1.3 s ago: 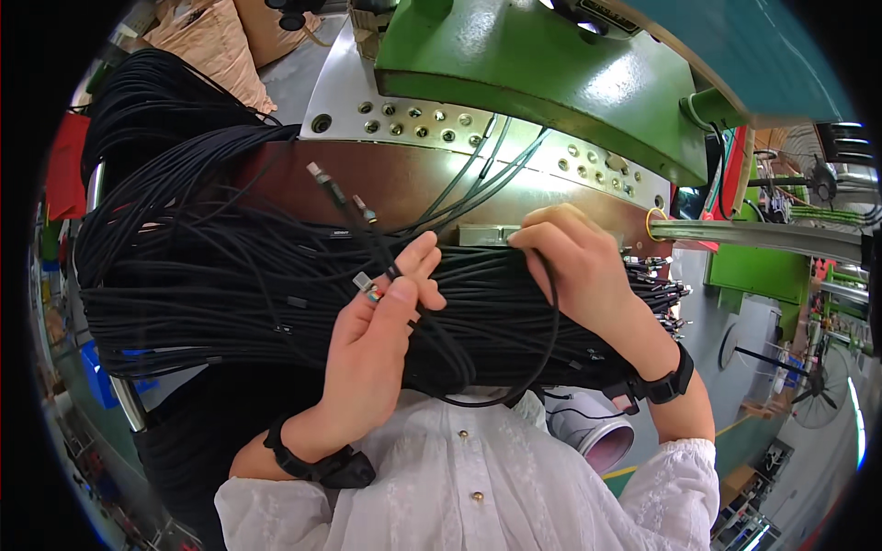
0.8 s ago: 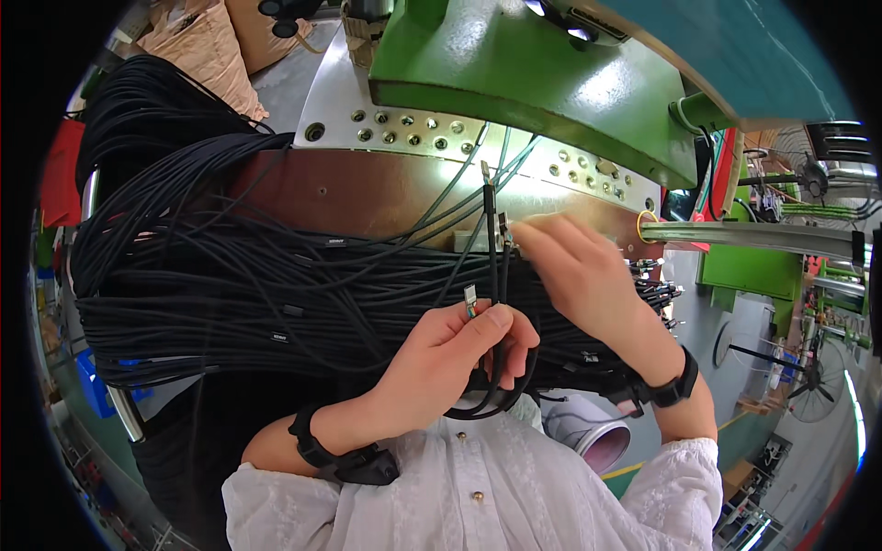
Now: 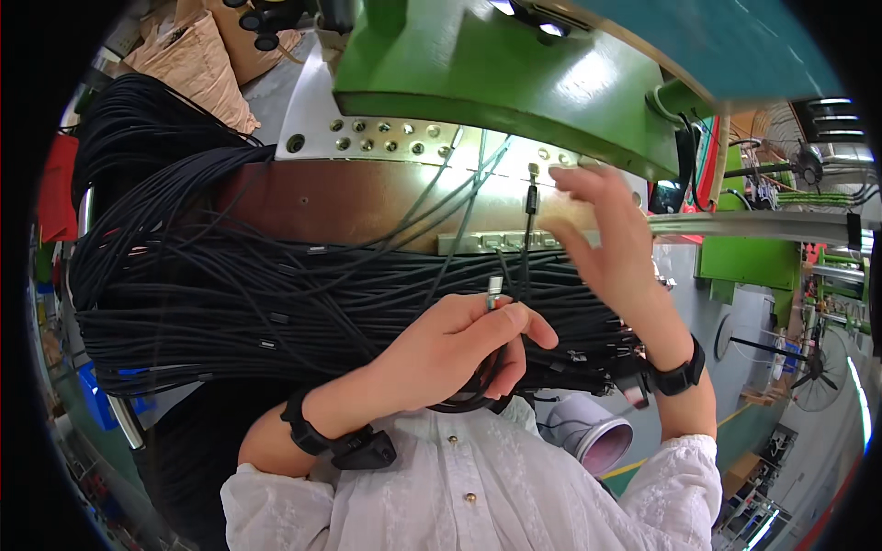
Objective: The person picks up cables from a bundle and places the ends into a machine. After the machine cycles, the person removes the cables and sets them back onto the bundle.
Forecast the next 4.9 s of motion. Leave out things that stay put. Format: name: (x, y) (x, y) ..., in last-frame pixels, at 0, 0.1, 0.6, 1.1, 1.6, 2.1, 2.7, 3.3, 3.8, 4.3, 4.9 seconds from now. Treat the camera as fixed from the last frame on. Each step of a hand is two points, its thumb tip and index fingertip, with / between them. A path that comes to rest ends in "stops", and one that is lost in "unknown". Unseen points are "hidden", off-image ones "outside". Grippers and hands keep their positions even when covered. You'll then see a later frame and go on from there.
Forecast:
small bunch of black cables with metal plugs: (507, 337) (521, 339) (522, 309) (521, 311) (525, 307) (543, 296) (542, 274) (530, 303) (530, 303) (510, 290) (484, 194)
small bunch of black cables with molded ends: (448, 197) (448, 197) (448, 197) (448, 197) (448, 197) (448, 197) (448, 197) (477, 189) (195, 330) hidden hidden
slotted metal cable holder bar: (507, 242) (507, 242) (507, 242) (507, 242) (507, 242) (507, 242) (507, 242) (507, 242) (507, 242) (493, 212) (506, 87)
slotted metal cable holder bar: hidden hidden hidden hidden hidden hidden (490, 97) (501, 63) (494, 129) (498, 177) (498, 177)
black plastic comb-shaped runner: hidden hidden hidden hidden hidden hidden hidden hidden (497, 144) (506, 205) (506, 205)
left hand: (525, 305)/(543, 345) (535, 293)/(553, 339) (533, 317)/(506, 323) (501, 266)/(519, 302) (539, 293)/(521, 332) (539, 308)/(518, 326) (520, 336)/(526, 294) (524, 100)/(540, 127) unknown
right hand: (550, 226)/(541, 200) (557, 218)/(545, 189) (579, 239)/(578, 226) (557, 243)/(560, 235) (597, 258)/(609, 238) (592, 271)/(596, 248) (581, 262)/(580, 249) (579, 73)/(580, 56) (528, 143)/(528, 137) (523, 212)/(513, 190) (550, 77)/(551, 62)

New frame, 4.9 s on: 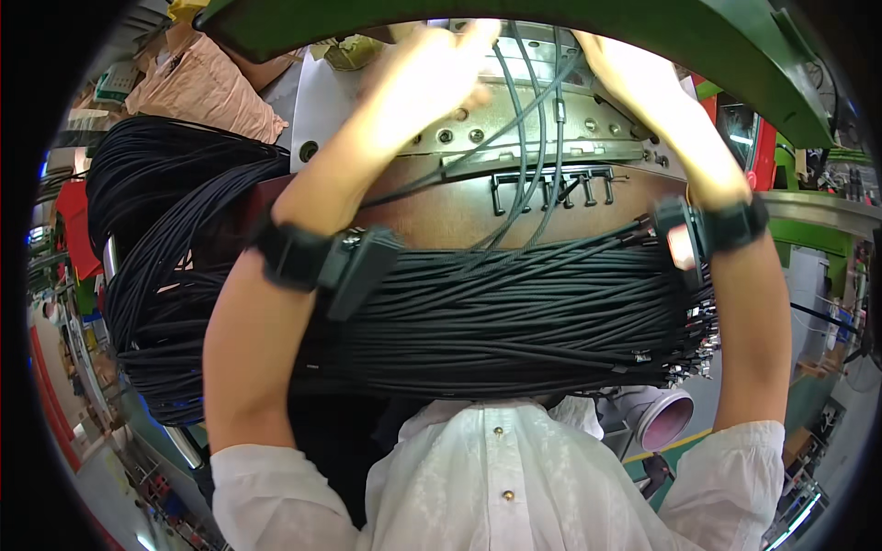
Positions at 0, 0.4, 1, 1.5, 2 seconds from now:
left hand: (504, 56)/(503, 66) (486, 45)/(477, 32) (439, 387)/(457, 328) (381, 363)/(371, 343) (386, 328)/(397, 342)
right hand: (579, 31)/(577, 15) (578, 57)/(579, 45) (751, 235)/(747, 197) (632, 344)/(633, 331) (630, 316)/(631, 306)

